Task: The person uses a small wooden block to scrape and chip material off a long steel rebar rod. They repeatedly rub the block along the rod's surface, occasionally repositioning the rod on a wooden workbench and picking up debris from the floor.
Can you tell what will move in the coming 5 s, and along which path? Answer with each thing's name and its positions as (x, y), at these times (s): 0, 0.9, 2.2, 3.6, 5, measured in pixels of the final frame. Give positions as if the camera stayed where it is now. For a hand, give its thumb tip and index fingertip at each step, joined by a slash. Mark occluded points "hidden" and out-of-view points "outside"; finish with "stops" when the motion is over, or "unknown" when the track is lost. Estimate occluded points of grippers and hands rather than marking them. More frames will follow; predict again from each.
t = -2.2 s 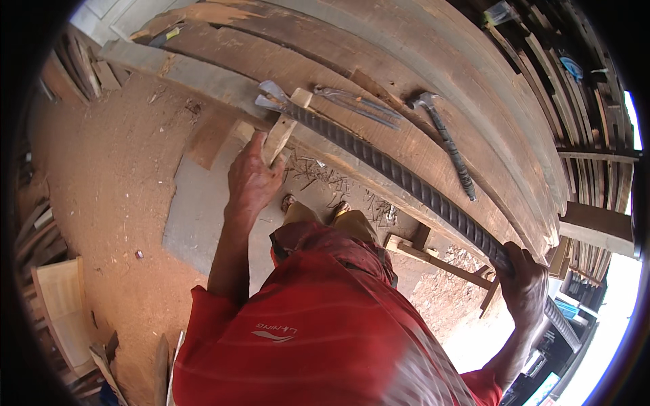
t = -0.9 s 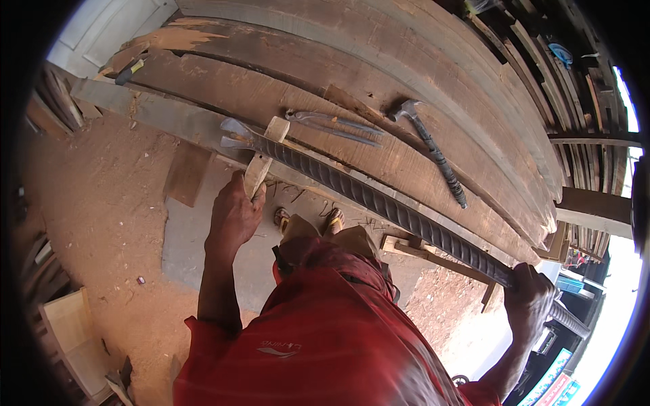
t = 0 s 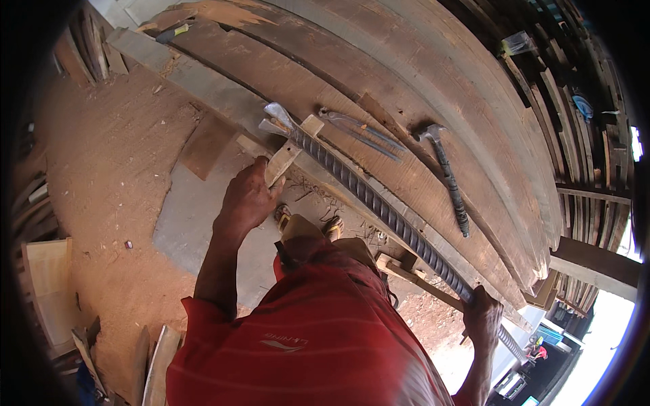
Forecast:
long ribbed steel rebar crowbar: (391, 216) (373, 229) (352, 254) (358, 304) (254, 276)
small pale wooden block: (290, 151) (286, 155) (290, 151) (364, 318) (285, 339)
left hand: (279, 179)/(266, 166) (277, 182)/(262, 171) (278, 180)/(261, 164) (350, 331)/(349, 312) (197, 299)/(193, 294)
right hand: (467, 300)/(474, 300) (457, 315)/(464, 315) (372, 311)/(379, 313) (361, 311)/(371, 306) (280, 337)/(285, 333)

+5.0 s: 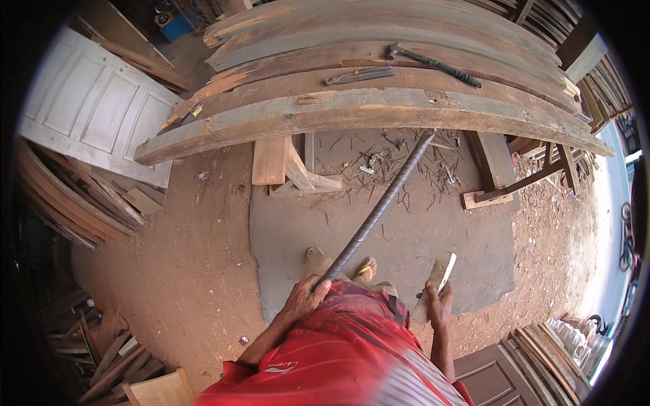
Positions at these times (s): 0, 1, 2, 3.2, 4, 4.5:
long ribbed steel rebar crowbar: (368, 225) (123, 158) (170, 60) (190, 86) (175, 106) (182, 110)
small pale wooden block: (435, 284) (331, 230) (358, 115) (358, 134) stops
left hand: (328, 282)/(323, 289) (38, 178)/(49, 155) (91, 52)/(105, 50) (134, 61)/(140, 64) (141, 98)/(142, 108) (154, 102)/(157, 110)
right hand: (429, 283)/(431, 281) (326, 246)/(343, 233) (343, 123)/(368, 121) (342, 140)/(365, 139) (348, 135)/(370, 146) (348, 130)/(368, 145)

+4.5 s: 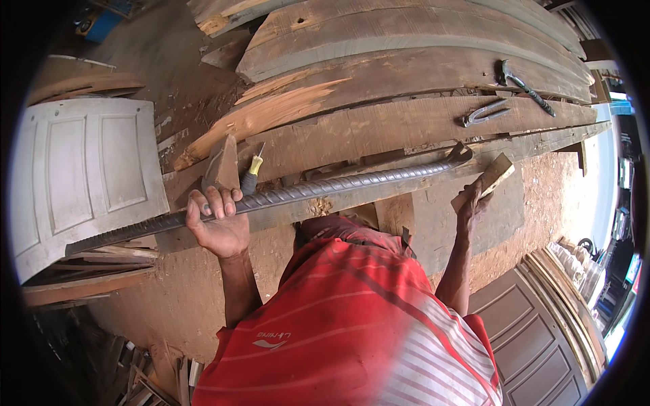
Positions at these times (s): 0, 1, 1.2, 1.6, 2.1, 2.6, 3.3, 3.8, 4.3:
long ribbed steel rebar crowbar: (269, 199) (312, 176) (316, 175) (319, 165) (305, 133) (316, 80) (541, 135) (626, 190) (620, 231)
small pale wooden block: (484, 183) (500, 161) (496, 156) (496, 150) (499, 151) (499, 151) (497, 143) (499, 144) (499, 139)
left hand: (190, 203)/(207, 214) (208, 171)/(221, 169) (206, 172)/(220, 156) (203, 161)/(225, 144) (143, 100)/(165, 127) outside/(184, 29) unknown
right hand: (480, 181)/(481, 183) (481, 160)/(493, 170) (477, 157)/(493, 167) (476, 155)/(495, 163) (478, 155)/(494, 164) (479, 155)/(495, 164) (478, 150)/(494, 159) (481, 150)/(492, 159) (484, 147)/(495, 154)

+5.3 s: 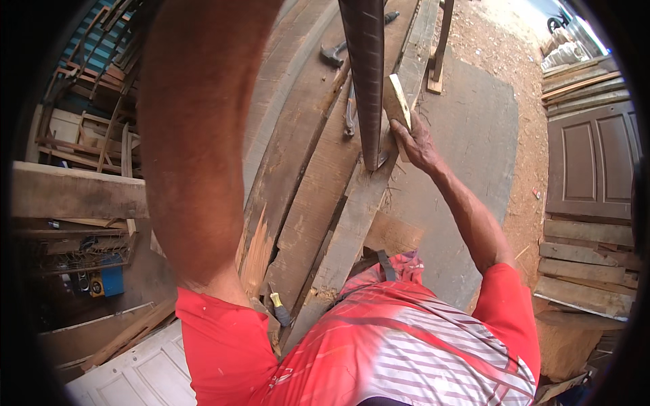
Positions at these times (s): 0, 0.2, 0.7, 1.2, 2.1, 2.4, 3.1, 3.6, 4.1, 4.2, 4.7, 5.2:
long ribbed steel rebar crowbar: (366, 46) (312, 70) (287, 279) (302, 288) (309, 289) (308, 287) (294, 291) (290, 294) (290, 293) (291, 293) (291, 300) (295, 303)
small pale wooden block: (398, 112) (388, 102) (399, 101) (408, 102) (405, 105) (405, 104) (413, 107) (391, 108) (397, 105) stops
right hand: (402, 122)/(406, 114) (397, 119)/(402, 111) (395, 117)/(400, 110) (401, 118)/(406, 109) (398, 121)/(407, 113) (398, 121)/(408, 113) (401, 121)/(410, 115) (388, 131)/(402, 113) (391, 124)/(402, 112) stops

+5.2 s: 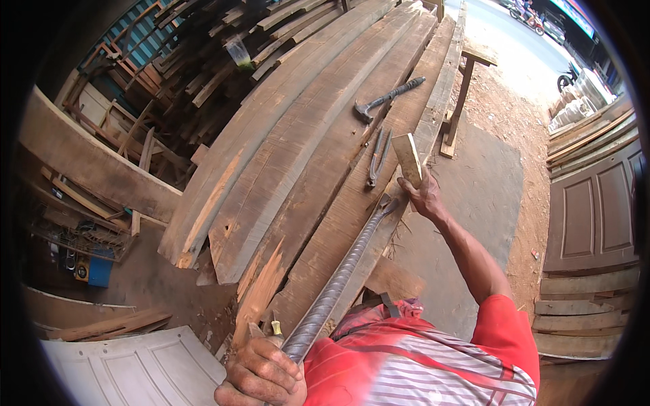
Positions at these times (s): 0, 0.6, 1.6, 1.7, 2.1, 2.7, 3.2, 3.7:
long ribbed steel rebar crowbar: (321, 308) (302, 307) (294, 309) (293, 308) (290, 308) (290, 309) stops
left hand: outside/(267, 404) (215, 403)/(236, 392) (202, 396)/(226, 385) (200, 394)/(226, 384) (198, 389)/(223, 379) (200, 392)/(227, 382) (203, 393)/(226, 380) (205, 396)/(225, 379)

